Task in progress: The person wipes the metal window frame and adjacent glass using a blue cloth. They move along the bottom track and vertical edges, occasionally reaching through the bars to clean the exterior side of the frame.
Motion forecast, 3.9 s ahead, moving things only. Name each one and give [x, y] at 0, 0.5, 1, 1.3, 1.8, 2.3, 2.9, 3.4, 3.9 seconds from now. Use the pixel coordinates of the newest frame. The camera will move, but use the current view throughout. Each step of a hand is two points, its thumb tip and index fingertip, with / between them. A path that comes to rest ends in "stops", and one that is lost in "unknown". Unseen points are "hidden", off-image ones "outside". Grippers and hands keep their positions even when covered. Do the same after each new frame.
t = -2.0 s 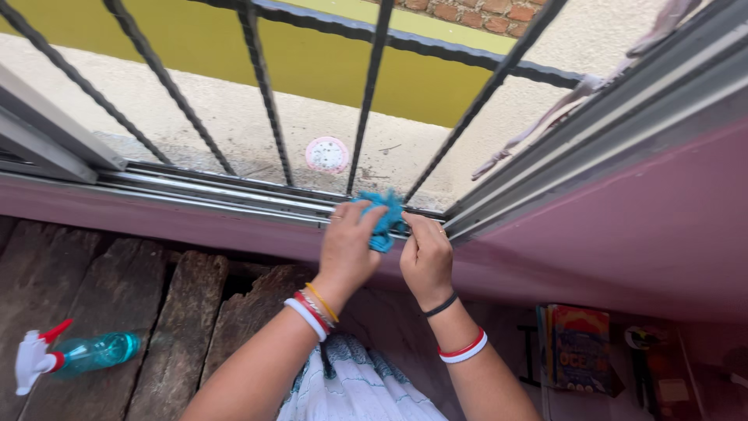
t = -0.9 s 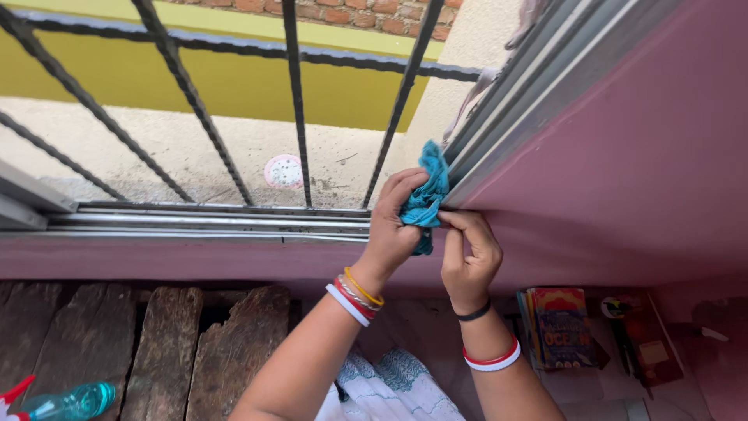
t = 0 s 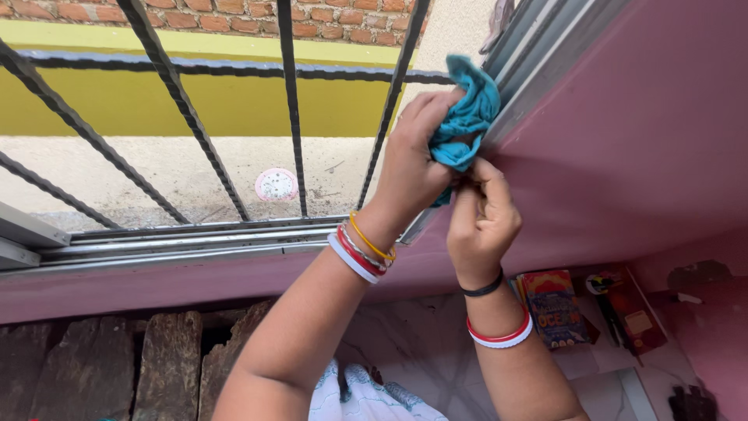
blue cloth: [465, 119] [392, 212] [374, 198] [286, 222] [282, 222] [162, 236] [123, 242] [44, 260] outside
left hand: [465, 140]/[465, 90] [385, 221]/[387, 201] [371, 223]/[372, 211] [273, 238]/[278, 224] [278, 239]/[285, 221] [142, 249]/[156, 237] [106, 266]/[117, 243] [31, 278]/[10, 250] [35, 257]/outside
right hand: [470, 182]/[467, 155] [402, 228]/[398, 221] [372, 222]/[365, 211] [354, 222]/[347, 217] [303, 222]/[294, 217] [255, 229]/[244, 228] [164, 254]/[152, 252] [156, 255]/[145, 256] [43, 261]/[3, 224]

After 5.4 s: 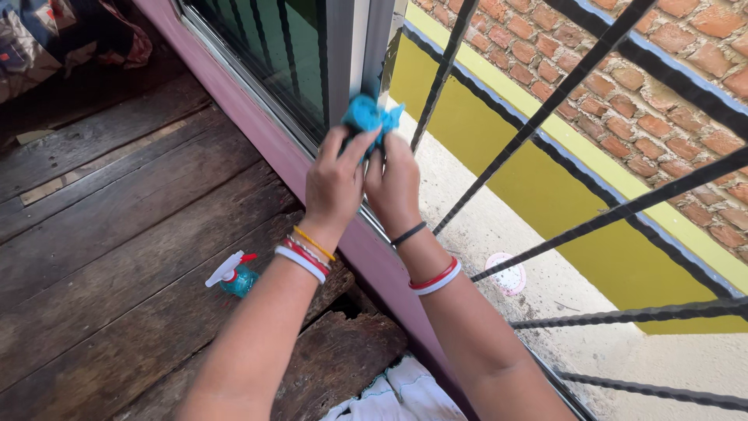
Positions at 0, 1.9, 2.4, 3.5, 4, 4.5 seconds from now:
blue cloth: [370, 120] hidden outside outside outside outside
left hand: [363, 154]/[377, 123] outside outside outside outside outside
right hand: [375, 146]/[378, 136] outside outside outside outside outside

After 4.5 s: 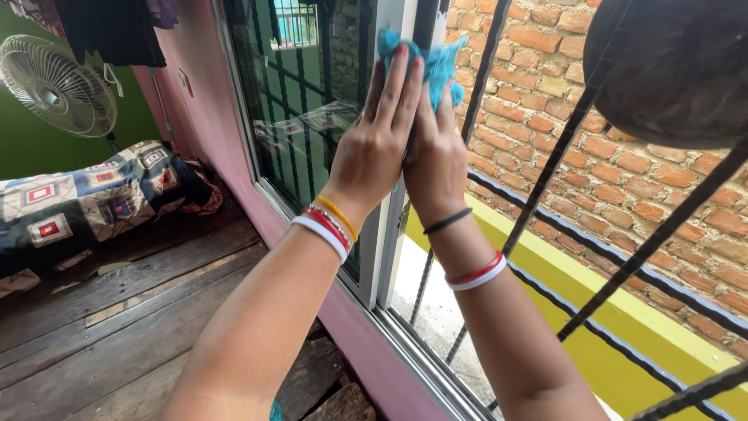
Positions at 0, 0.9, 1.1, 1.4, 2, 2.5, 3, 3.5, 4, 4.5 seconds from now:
blue cloth: [428, 64] [412, 158] [402, 190] [413, 116] [405, 156] [406, 166] [405, 180] [402, 208] [402, 205] [400, 214]
left hand: [396, 112]/[412, 60] [387, 203]/[403, 169] [374, 226]/[395, 198] [399, 151]/[413, 117] [395, 187]/[409, 158] [394, 190]/[403, 162] [393, 206]/[402, 179] [392, 231]/[405, 205] [395, 226]/[407, 200] [386, 233]/[398, 207]
right hand: [415, 126]/[424, 81] [400, 206]/[403, 175] [394, 227]/[393, 201] [409, 159]/[418, 129] [402, 197]/[404, 168] [403, 200]/[408, 178] [400, 215]/[400, 191] [391, 236]/[402, 210] [391, 236]/[403, 205] [385, 246]/[402, 218]

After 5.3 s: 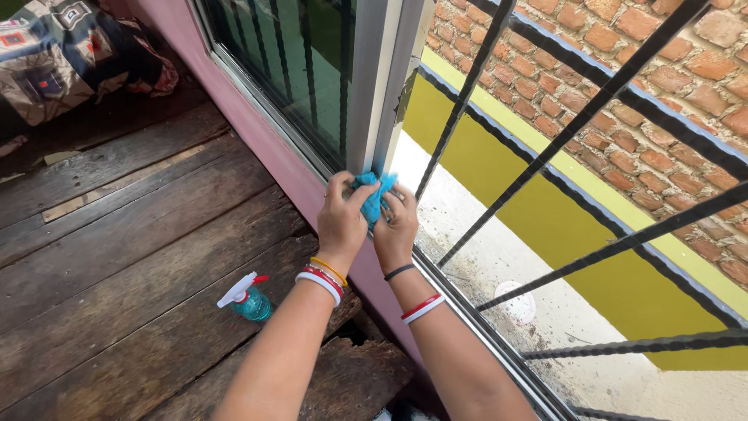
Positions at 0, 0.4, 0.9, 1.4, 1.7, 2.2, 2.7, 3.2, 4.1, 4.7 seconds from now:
blue cloth: [374, 194] [374, 213] [378, 195] [401, 226] [381, 200] [400, 223] [403, 204] [415, 215] [442, 242] [454, 258]
left hand: [364, 200]/[377, 183] [359, 225]/[372, 205] [371, 208]/[378, 190] [392, 251]/[407, 228] [377, 213]/[387, 199] [394, 240]/[408, 217] [395, 218]/[408, 205] [404, 224]/[419, 222] [421, 240]/[433, 238] [452, 272]/[466, 267]
right hand: [376, 203]/[382, 188] [375, 227]/[373, 219] [387, 211]/[386, 205] [409, 250]/[410, 240] [393, 219]/[388, 204] [409, 239]/[415, 225] [408, 222]/[409, 219] [415, 244]/[420, 229] [434, 265]/[435, 247] [471, 295]/[468, 274]

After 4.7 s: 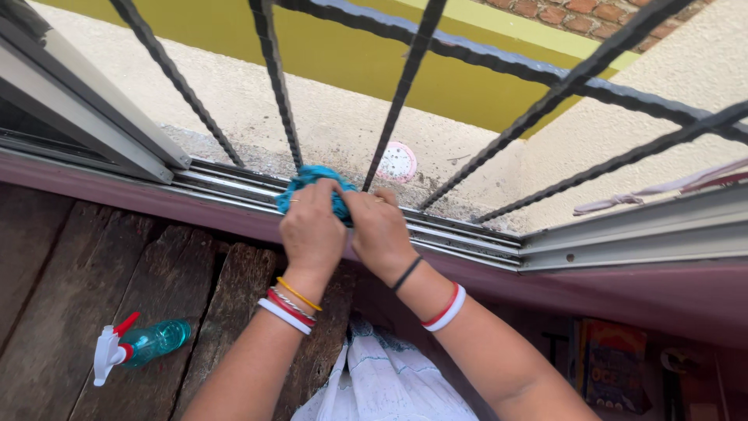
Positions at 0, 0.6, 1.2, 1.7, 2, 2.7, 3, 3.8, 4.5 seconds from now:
blue cloth: [318, 189] [373, 204] [482, 222] [495, 217] [582, 235] [596, 236] outside outside outside
left hand: [327, 204]/[336, 190] [371, 227]/[388, 202] [470, 249]/[496, 224] [476, 247]/[501, 224] [555, 260]/[563, 227] [591, 255]/[602, 217] outside outside outside
right hand: [359, 214]/[343, 197] [407, 230]/[394, 206] [499, 245]/[491, 223] [502, 245]/[501, 237] [584, 271]/[589, 243] [616, 279]/[632, 264] outside outside outside

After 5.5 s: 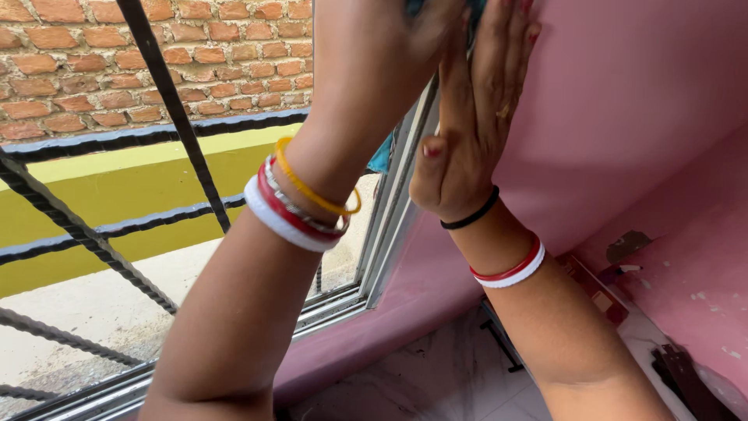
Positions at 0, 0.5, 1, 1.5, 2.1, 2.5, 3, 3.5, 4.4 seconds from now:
blue cloth: hidden [388, 166] [372, 176] [357, 253] [359, 264] [354, 252] [354, 245] [347, 259] [341, 258]
right hand: [435, 136]/[459, 20] [393, 236]/[396, 201] [381, 225]/[377, 171] [365, 247]/[351, 213] [359, 255]/[355, 223] [359, 260]/[352, 237] [360, 260]/[355, 239] [361, 265]/[350, 240] [367, 263]/[352, 236]

